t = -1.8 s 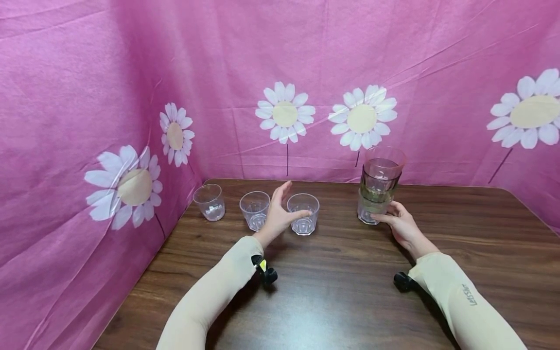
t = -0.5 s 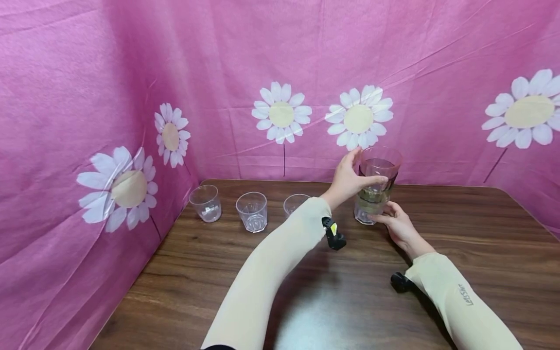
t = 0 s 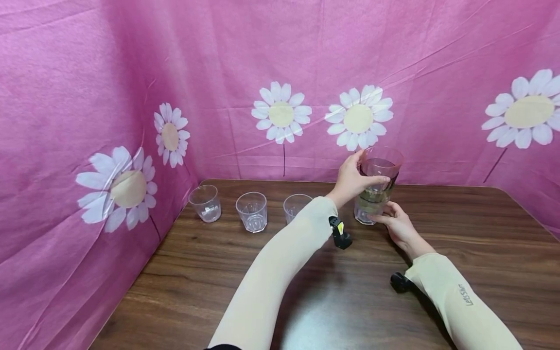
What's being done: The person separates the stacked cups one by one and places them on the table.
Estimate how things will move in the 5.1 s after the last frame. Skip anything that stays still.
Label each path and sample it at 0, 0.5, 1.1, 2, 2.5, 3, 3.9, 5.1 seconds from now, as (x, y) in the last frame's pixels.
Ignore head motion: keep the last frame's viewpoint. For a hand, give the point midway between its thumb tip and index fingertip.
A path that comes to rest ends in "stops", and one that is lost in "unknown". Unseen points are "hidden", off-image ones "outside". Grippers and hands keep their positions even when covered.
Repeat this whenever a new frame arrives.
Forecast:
pink translucent cup: (380, 167) (380, 166) (381, 167) (380, 161) (369, 148) (348, 164) (293, 209) (204, 231)
left hand: (386, 163) (386, 163) (388, 165) (387, 155) (374, 144) (350, 160) (291, 211) (201, 232)

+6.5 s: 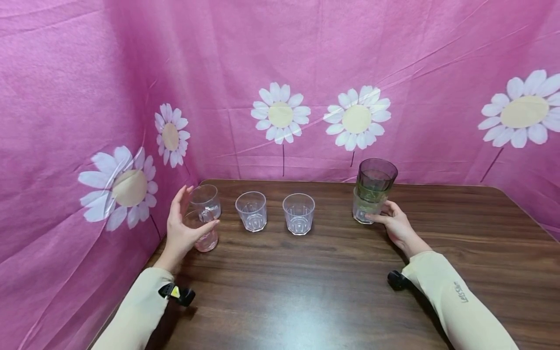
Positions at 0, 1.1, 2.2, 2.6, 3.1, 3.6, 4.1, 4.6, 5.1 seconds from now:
dark gray translucent cup: (375, 180) (375, 180) (375, 180) (375, 179) (375, 179) (377, 171) (374, 165) (362, 178) (347, 194)
left hand: (204, 207) (311, 157) (378, 169) (384, 174) (382, 174) (385, 166) (379, 160) (367, 173) (351, 192)

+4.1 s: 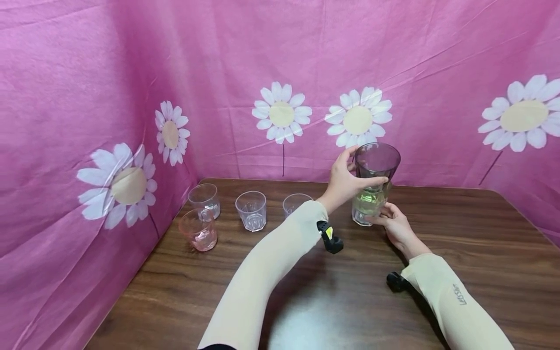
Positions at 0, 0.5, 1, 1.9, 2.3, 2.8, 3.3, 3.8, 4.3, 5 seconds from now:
dark gray translucent cup: (375, 166) (364, 179) (349, 195) (304, 239) (277, 247) (254, 243) (247, 243) stops
left hand: (381, 162) (369, 174) (353, 193) (306, 240) (279, 244) (256, 242) (247, 242) (246, 241) (246, 217) (313, 196)

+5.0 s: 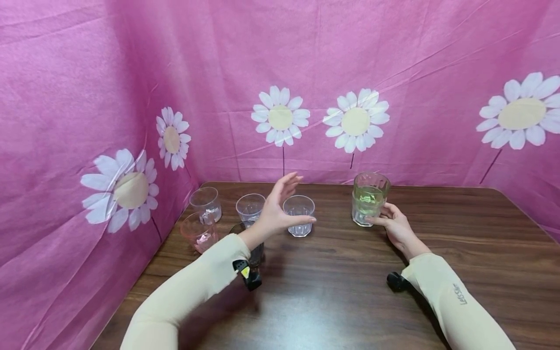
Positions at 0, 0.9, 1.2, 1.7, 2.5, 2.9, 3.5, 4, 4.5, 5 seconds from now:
green translucent cup: (370, 194) (370, 194) (370, 194) (370, 194) (371, 193) (371, 193) (367, 179) (355, 193) (339, 213) (321, 245)
left hand: (310, 197) (357, 185) (367, 180) (376, 176) (379, 185) (379, 185) (374, 170) (362, 186) (344, 207) (324, 239)

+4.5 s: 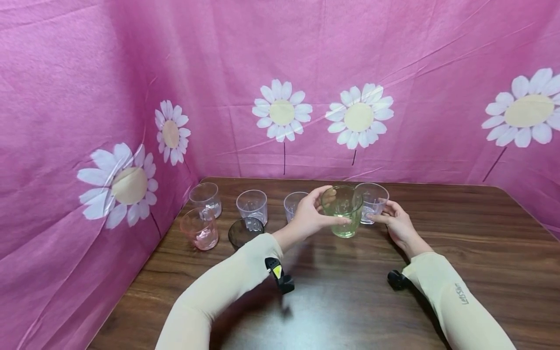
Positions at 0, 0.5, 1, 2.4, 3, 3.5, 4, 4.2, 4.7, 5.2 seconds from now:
green translucent cup: (342, 211) (323, 243) (275, 264) (180, 260) stops
clear faceted cup: (371, 203) (370, 203) (369, 203) (370, 203) (371, 203) (372, 206) (360, 214) (351, 222) (324, 242) (293, 259)
left hand: (347, 205) (326, 238) (278, 266) (177, 260) (166, 258) (138, 248) (135, 244) (134, 243) (143, 238) (134, 239)
right hand: (382, 209) (382, 209) (382, 209) (381, 209) (382, 208) (385, 212) (374, 222) (364, 229) (335, 250) (306, 267)

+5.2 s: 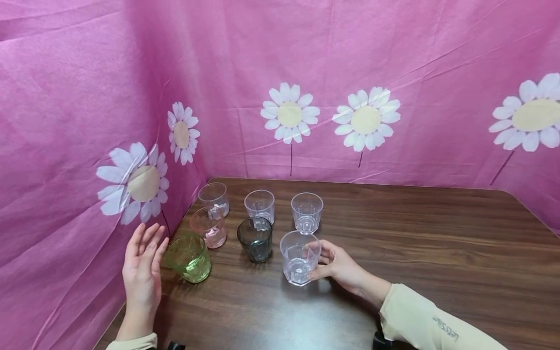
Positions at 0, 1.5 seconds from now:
clear faceted cup: (300, 258) (253, 274)
left hand: (149, 234) (132, 260)
right hand: (313, 266) (267, 283)

